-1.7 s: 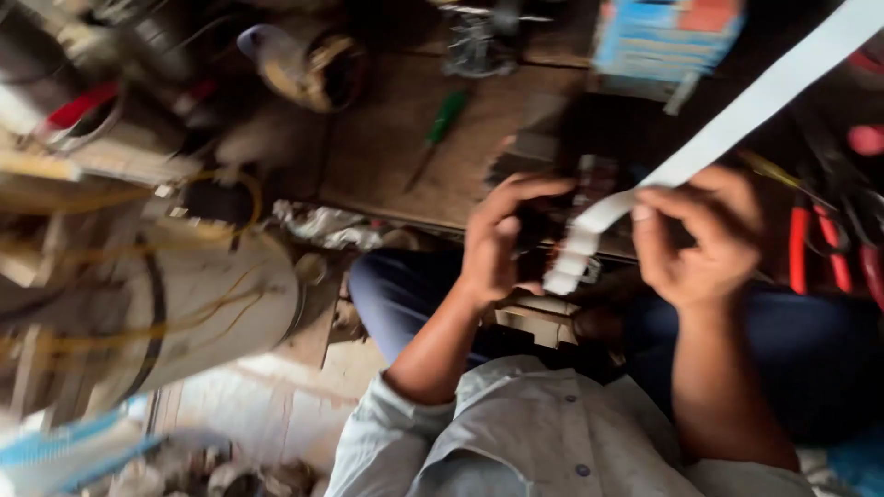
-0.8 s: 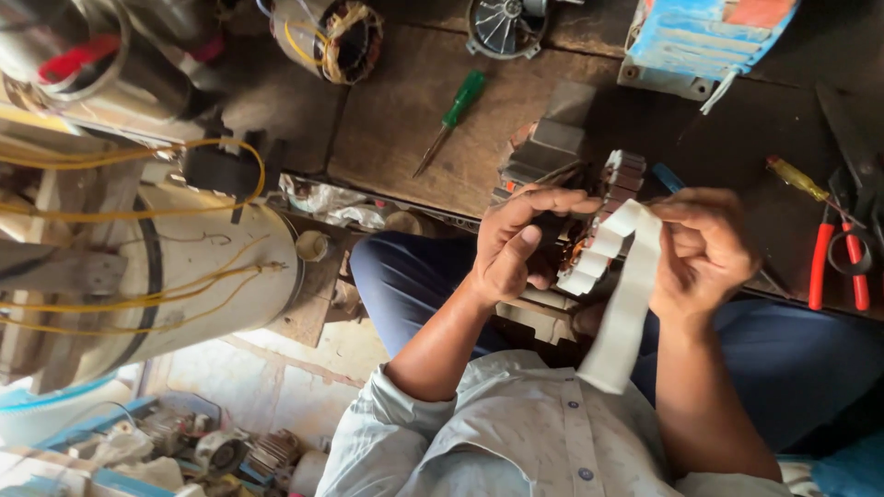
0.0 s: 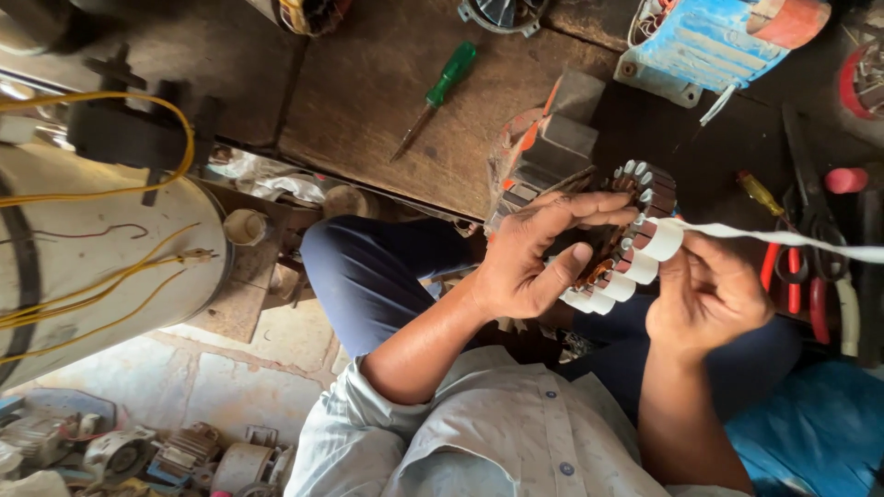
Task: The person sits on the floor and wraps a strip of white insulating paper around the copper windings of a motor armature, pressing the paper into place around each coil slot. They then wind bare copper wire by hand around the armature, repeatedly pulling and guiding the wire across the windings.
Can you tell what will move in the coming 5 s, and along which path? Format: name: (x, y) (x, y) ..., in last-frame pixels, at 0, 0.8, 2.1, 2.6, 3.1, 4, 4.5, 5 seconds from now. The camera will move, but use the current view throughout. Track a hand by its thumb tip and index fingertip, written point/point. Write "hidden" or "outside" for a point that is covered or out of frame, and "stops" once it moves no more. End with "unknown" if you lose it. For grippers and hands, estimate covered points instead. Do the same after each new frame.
white insulating paper strip: (698, 229) (736, 171) hidden hidden (581, 334) (640, 361) stops
left hand: (578, 245)/(612, 196) (635, 239)/(648, 207) (582, 229)/(576, 204) (578, 215)/(574, 189) (597, 211)/(592, 180) (484, 325)/(509, 295) (538, 386)/(552, 363) (587, 448)/(589, 422)
right hand: (668, 247)/(689, 233) (686, 197)/(699, 191) unknown

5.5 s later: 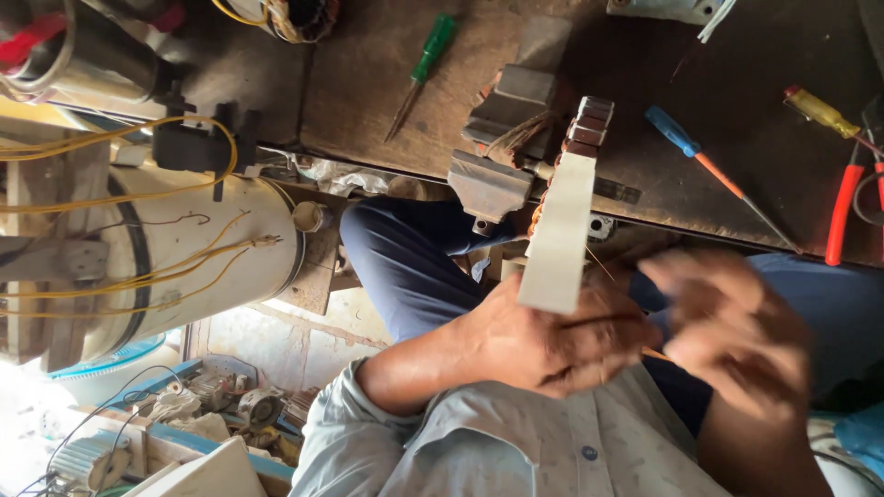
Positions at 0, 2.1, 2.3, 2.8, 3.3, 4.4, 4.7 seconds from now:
white insulating paper strip: (561, 232) (561, 232) (561, 232) (625, 94) (599, 137) (603, 142) (607, 139)
left hand: (632, 357)/(652, 335) (603, 187)/(594, 151) (607, 186)/(601, 142) (561, 161)/(579, 132) (556, 171)/(567, 134) (557, 173)/(570, 132) (553, 173)/(575, 130)
right hand: (690, 372)/(670, 364) (600, 158)/(595, 146) (667, 195)/(659, 182) (626, 121)/(625, 113) (629, 126)/(651, 121) (625, 137)/(646, 133) (633, 146)/(643, 142)

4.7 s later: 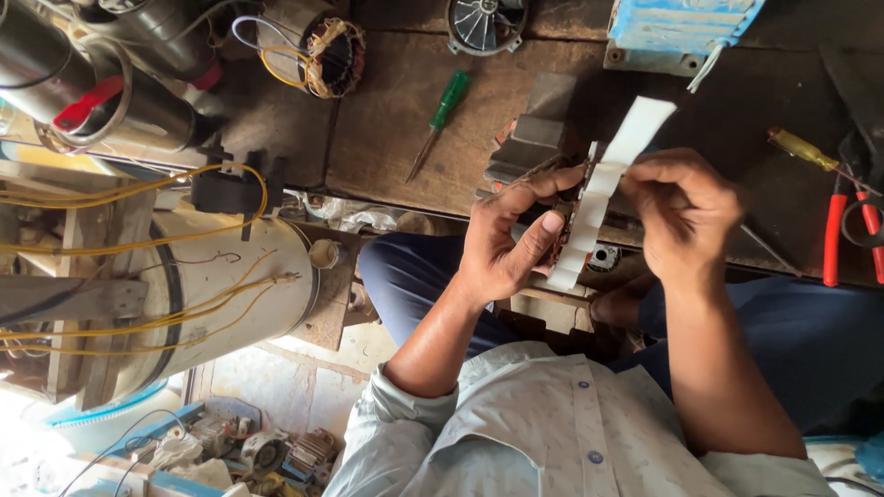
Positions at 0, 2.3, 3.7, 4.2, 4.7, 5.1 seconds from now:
white insulating paper strip: (605, 179) (622, 179) (591, 183) (585, 166) (574, 180) (572, 183)
left hand: (560, 214)/(576, 173) (598, 231)/(586, 204) (487, 274)/(539, 150) (470, 263)/(526, 141) (487, 267)/(542, 158) (483, 259)/(540, 155)
right hand: (629, 184)/(637, 181) (618, 141)/(602, 131) (645, 194)/(675, 145) (611, 156)/(626, 135) (608, 169)/(625, 161) (606, 168)/(648, 142)

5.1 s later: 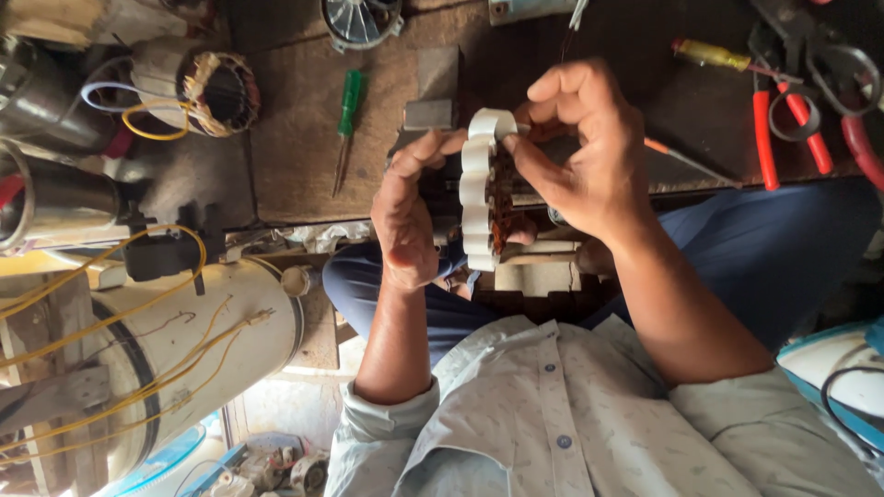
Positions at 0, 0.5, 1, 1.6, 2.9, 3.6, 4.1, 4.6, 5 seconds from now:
thin copper wire: hidden hidden hidden hidden hidden (541, 262) (562, 237) (565, 228) (628, 234)
left hand: (397, 266)/(439, 138) (397, 266)/(434, 139) (412, 262)/(437, 140) (416, 255)/(433, 138) (636, 382)/(633, 340) (617, 407)/(603, 359) (611, 383)/(629, 339) (577, 382)/(598, 359) (502, 260)/(506, 219)
right hand: (510, 133)/(540, 96) (509, 133)/(526, 91) (515, 138)/(518, 84) (512, 132)/(515, 93) (636, 267)/(646, 245) (664, 311)/(664, 307) (767, 332)/(767, 327) (799, 330)/(785, 324) (737, 293)/(710, 284)

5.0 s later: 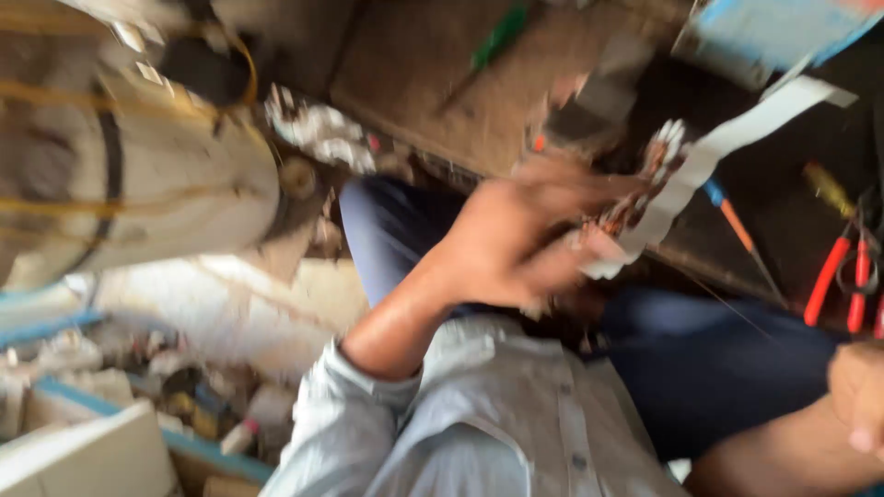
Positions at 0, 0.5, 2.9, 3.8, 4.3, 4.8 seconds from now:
thin copper wire: (732, 309) (697, 281) hidden (731, 379) (724, 330) (692, 305)
left hand: (603, 274)/(621, 239) (629, 261)/(618, 242) (638, 207)/(638, 167) (710, 414)/(758, 359) (625, 281)/(643, 245) (541, 372)/(566, 304)
right hand: (821, 405)/(799, 387) (833, 395)/(798, 374) (640, 198)/(638, 197) (838, 469)/(819, 472) outside/(826, 421) (664, 360)/(663, 349)

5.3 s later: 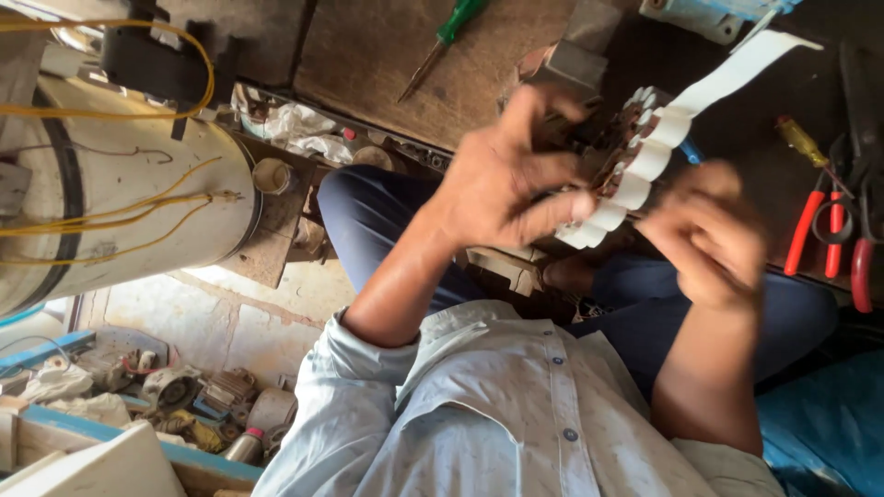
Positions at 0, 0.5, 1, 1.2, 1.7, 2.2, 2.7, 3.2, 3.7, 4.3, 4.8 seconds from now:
thin copper wire: (648, 248) (622, 230) (627, 242) (629, 241) (633, 238) (637, 236) (753, 318) (724, 302) (681, 274) (696, 316) (681, 281)
left hand: (569, 229)/(571, 193) (651, 350)/(666, 318) (717, 358)/(713, 295) (555, 184)/(540, 181) (582, 170)/(548, 174) (642, 405)/(640, 355) (688, 383)/(768, 329) (637, 374)/(634, 352) (626, 330)/(612, 305) (661, 336)/(686, 323) (637, 278)/(626, 268)
right hand: (659, 237)/(662, 232) (693, 300)/(672, 290) (709, 331)/(704, 313) (690, 252)/(690, 231) (678, 245)/(669, 242) (729, 329)/(721, 320) (807, 369)/(796, 343) (803, 385)/(797, 363) (808, 381)/(794, 358) (828, 422)/(790, 394) (834, 399)/(789, 368)

